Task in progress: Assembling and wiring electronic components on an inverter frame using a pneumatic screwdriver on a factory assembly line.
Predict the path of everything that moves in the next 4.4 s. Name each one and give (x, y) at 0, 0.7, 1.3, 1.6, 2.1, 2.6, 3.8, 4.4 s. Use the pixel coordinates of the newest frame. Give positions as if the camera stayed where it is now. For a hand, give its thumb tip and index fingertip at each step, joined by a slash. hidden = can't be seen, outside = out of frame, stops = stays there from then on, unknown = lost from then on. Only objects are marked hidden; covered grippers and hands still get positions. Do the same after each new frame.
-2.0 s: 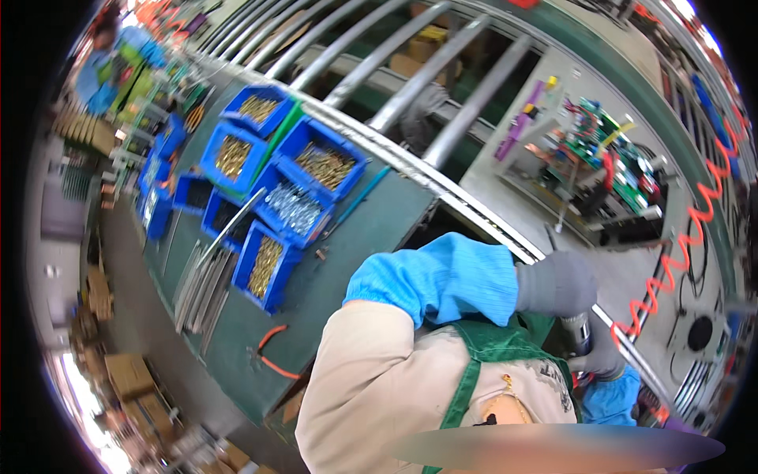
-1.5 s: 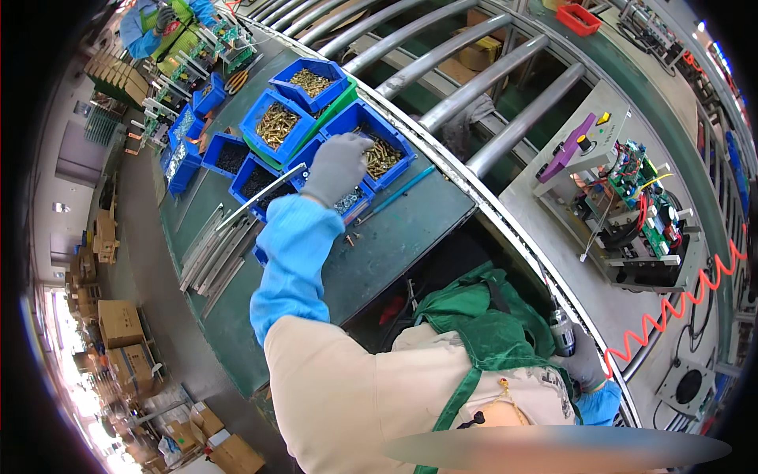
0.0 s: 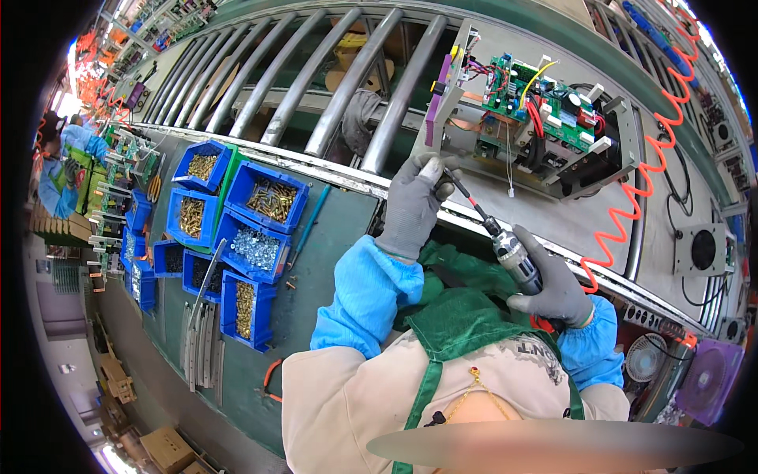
pneumatic screwdriver: (514, 257) (521, 247) (515, 248) (510, 247) (501, 247) (498, 253) (640, 306) (642, 324)
long silver metal rail: (205, 284) (205, 284) (209, 284) (179, 288) (230, 332) (243, 347) (388, 43) (556, 129)
orange coiled air hose: (646, 172) (622, 185) (623, 182) (624, 188) (627, 190) (623, 200) (652, 201) (657, 193)
brass screw: (443, 167) (449, 149) (438, 157) (428, 159) (412, 164) hidden (700, 176) (710, 203)
left hand: (428, 162)/(437, 156) (274, 270)/(273, 267) (206, 300)/(202, 291) (185, 312)/(178, 306) (206, 330)/(198, 323) (247, 354)/(234, 344) (381, 43)/(385, 24) (569, 143)/(598, 137)
right hand: (516, 308)/(517, 230) (525, 294)/(516, 218) (521, 294)/(511, 216) (518, 293)/(506, 214) (511, 293)/(497, 212) (508, 300)/(490, 220) (607, 344)/(649, 283) (615, 361)/(654, 299)

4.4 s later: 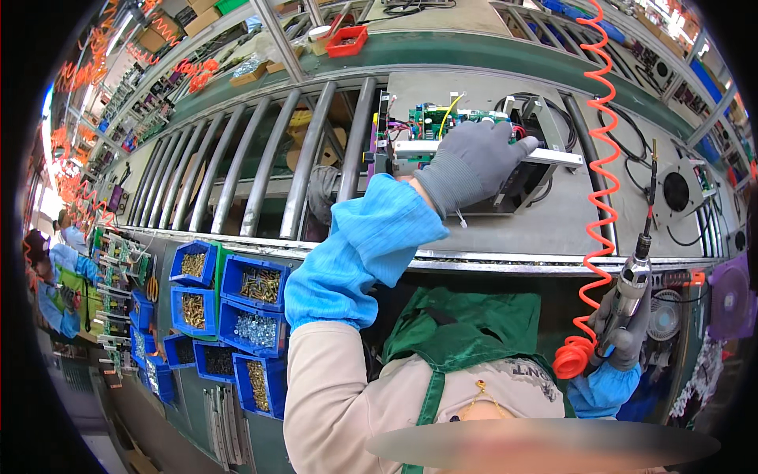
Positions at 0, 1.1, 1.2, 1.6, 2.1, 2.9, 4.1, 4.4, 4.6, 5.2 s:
pneumatic screwdriver: (631, 288) (581, 285) (576, 284) (564, 284) (562, 275) (559, 272) (541, 308) (534, 307) (535, 308) (558, 271)
long silver metal rail: (488, 150) (479, 136) (479, 136) (480, 138) (470, 139) stops
orange coiled air hose: (602, 166) (600, 168) (600, 168) (597, 178) (597, 174) (593, 189) (594, 217) (592, 216) (596, 218) (597, 195)
brass screw: (655, 147) (566, 164) (559, 175) (537, 169) (535, 163) (540, 169) (499, 217) (489, 219) (492, 220) (537, 157)
left hand: (503, 159)/(528, 142) (492, 146)/(495, 132) (491, 145)/(494, 131) (493, 145)/(497, 132) (483, 144)/(487, 131) (485, 146)/(490, 131) (486, 219)/(491, 211) (478, 205)/(492, 212) (488, 207)/(494, 217) (518, 140)/(534, 120)
right hand: (613, 332)/(638, 260) (572, 327)/(586, 257) (569, 327)/(582, 257) (560, 329)/(570, 258) (558, 323)/(568, 252) (564, 302)/(560, 249) (540, 350)/(544, 282) (536, 350)/(535, 280) (535, 350)/(536, 282) (556, 320)/(562, 248)

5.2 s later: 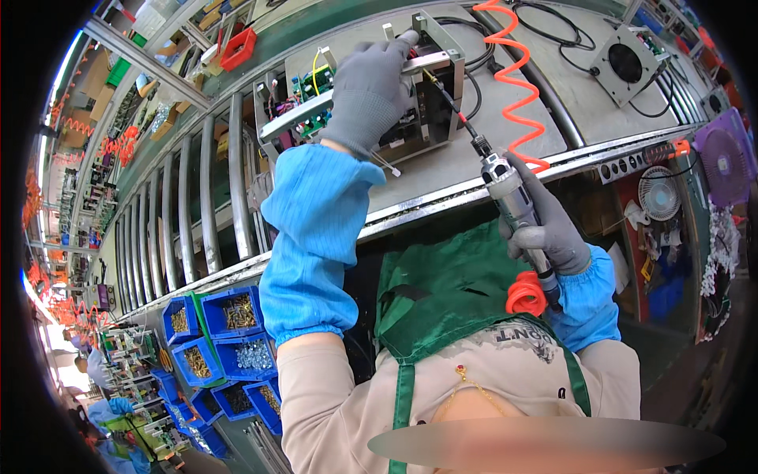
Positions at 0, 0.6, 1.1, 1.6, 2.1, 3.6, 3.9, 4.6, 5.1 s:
pneumatic screwdriver: (506, 190) (500, 195) (497, 198) (480, 182) (511, 170) (492, 183) (494, 180) (492, 193) (493, 189)
orange coiled air hose: (519, 89) (516, 94) (495, 83) (462, 65) (466, 22) (493, 54) (497, 50) (510, 71) (498, 61)
left hand: (403, 67)/(413, 40) (408, 68)/(423, 53) (410, 71)/(426, 53) (411, 70)/(415, 39) (247, 321)/(245, 322) (402, 62)/(409, 37) (412, 66)/(421, 42) (409, 78)/(421, 53) (416, 75)/(427, 52)
right hand: (521, 247)/(504, 162) (516, 229)/(493, 164) (513, 219)/(493, 165) (505, 195)/(478, 157) (538, 190)/(510, 157) (512, 228)/(493, 150) (510, 223)/(494, 152) (506, 229)/(491, 151) (501, 223)/(489, 147)

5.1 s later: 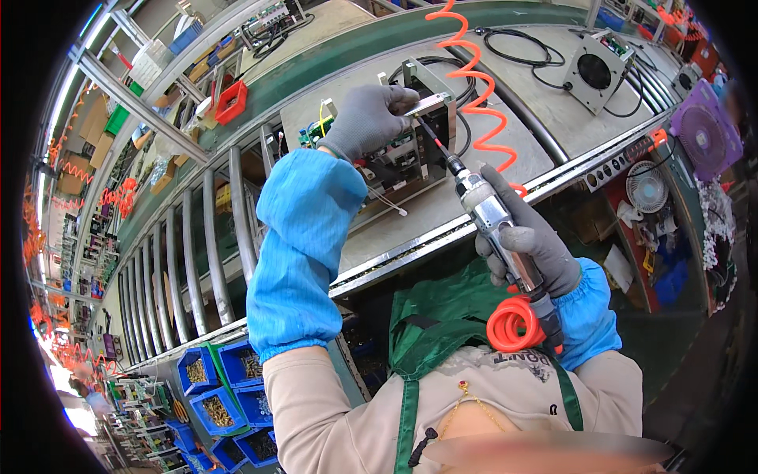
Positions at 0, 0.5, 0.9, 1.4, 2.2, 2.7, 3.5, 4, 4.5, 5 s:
pneumatic screwdriver: (491, 216) (488, 216) (487, 214) (502, 198) (521, 192) (490, 240) (465, 272) (484, 250) (485, 244) (484, 215)
orange coiled air hose: (481, 101) (479, 96) (481, 95) (468, 87) (466, 66) (474, 86) (486, 115) (474, 98) (487, 117) (490, 115)
brass screw: hidden hidden hidden hidden hidden hidden (361, 234) (378, 196) (374, 171) (385, 138)
left hand: (409, 121)/(415, 98) (452, 119)/(443, 88) (447, 115)/(449, 91) (294, 228)/(270, 204) (265, 357)/(262, 347) (255, 350)/(251, 351) (351, 232)/(349, 220) (280, 348)/(275, 344) (276, 399)/(271, 398) (309, 259)/(311, 248)
right hand: (504, 243)/(482, 179) (498, 251)/(480, 180) (498, 249)/(478, 179) (528, 223)/(497, 170) (534, 210)/(519, 165) (512, 266)/(486, 206) (493, 307)/(449, 247) (510, 285)/(468, 219) (514, 285)/(475, 212) (506, 260)/(477, 185)

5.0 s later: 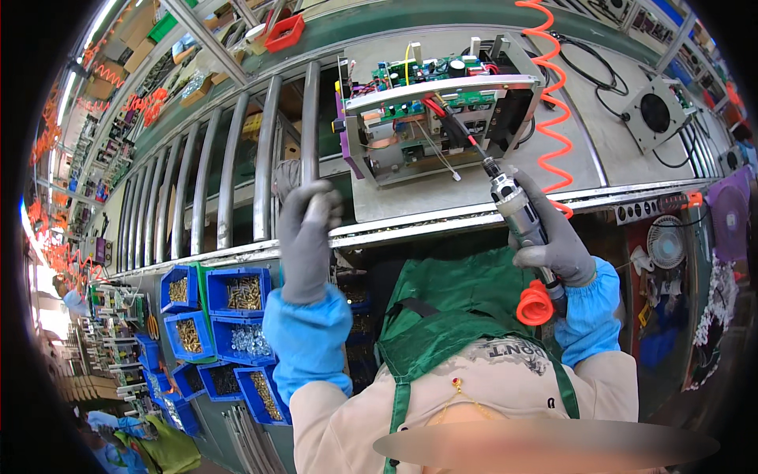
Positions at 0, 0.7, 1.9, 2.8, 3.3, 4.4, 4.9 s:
pneumatic screwdriver: (516, 210) (532, 205) (528, 198) (518, 209) (523, 206) (519, 207) (494, 218)
orange coiled air hose: (552, 113) (558, 98) (569, 91) (557, 88) (559, 79) (560, 89) (517, 99)
brass screw: (439, 101) (439, 101) (422, 99) hidden hidden hidden hidden
left hand: (326, 202)/(331, 191) (434, 150)/(443, 126) (362, 79)/(368, 69) (396, 75)/(405, 62) (436, 86)/(438, 84) (435, 114)/(435, 92) (438, 106)/(432, 84)
right hand: (525, 261)/(517, 177) (555, 247)/(523, 176) (529, 241)/(518, 151) (521, 253)/(516, 175) (532, 249)/(519, 175) (527, 249)/(512, 176) (500, 239)/(499, 173)

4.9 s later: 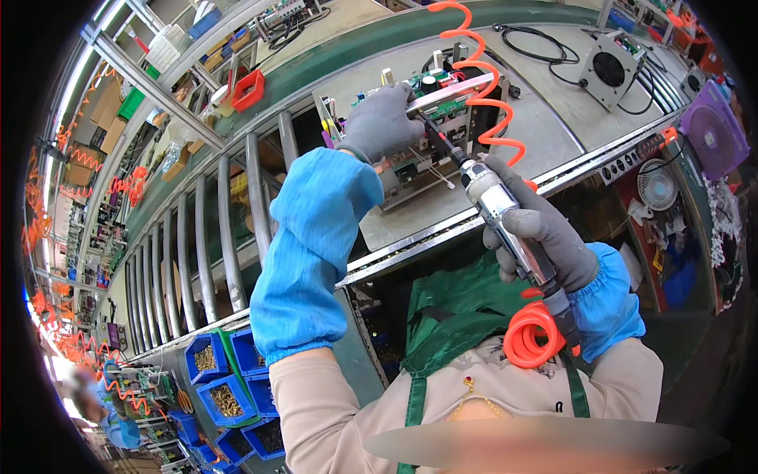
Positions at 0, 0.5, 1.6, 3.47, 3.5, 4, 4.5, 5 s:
pneumatic screwdriver: (497, 207) (498, 208) (493, 207) (582, 195) (582, 192) (581, 197) (585, 189) (526, 260)
orange coiled air hose: (488, 97) (480, 89) (487, 94) (563, 90) (570, 94) (575, 93) (574, 83) (513, 109)
left hand: (417, 124)/(405, 105) (411, 130)/(408, 103) (417, 124)/(409, 106) (515, 245)/(508, 221) (513, 249)/(507, 226) (416, 252)/(414, 241) (442, 229)/(433, 207) (496, 268)/(496, 256)
right hand: (509, 223)/(490, 168) (512, 221)/(489, 169) (499, 235)/(488, 171) (588, 196)/(596, 187) (588, 191)/(598, 184) (583, 183)/(591, 181) (603, 187)/(598, 175) (552, 284)/(513, 259)

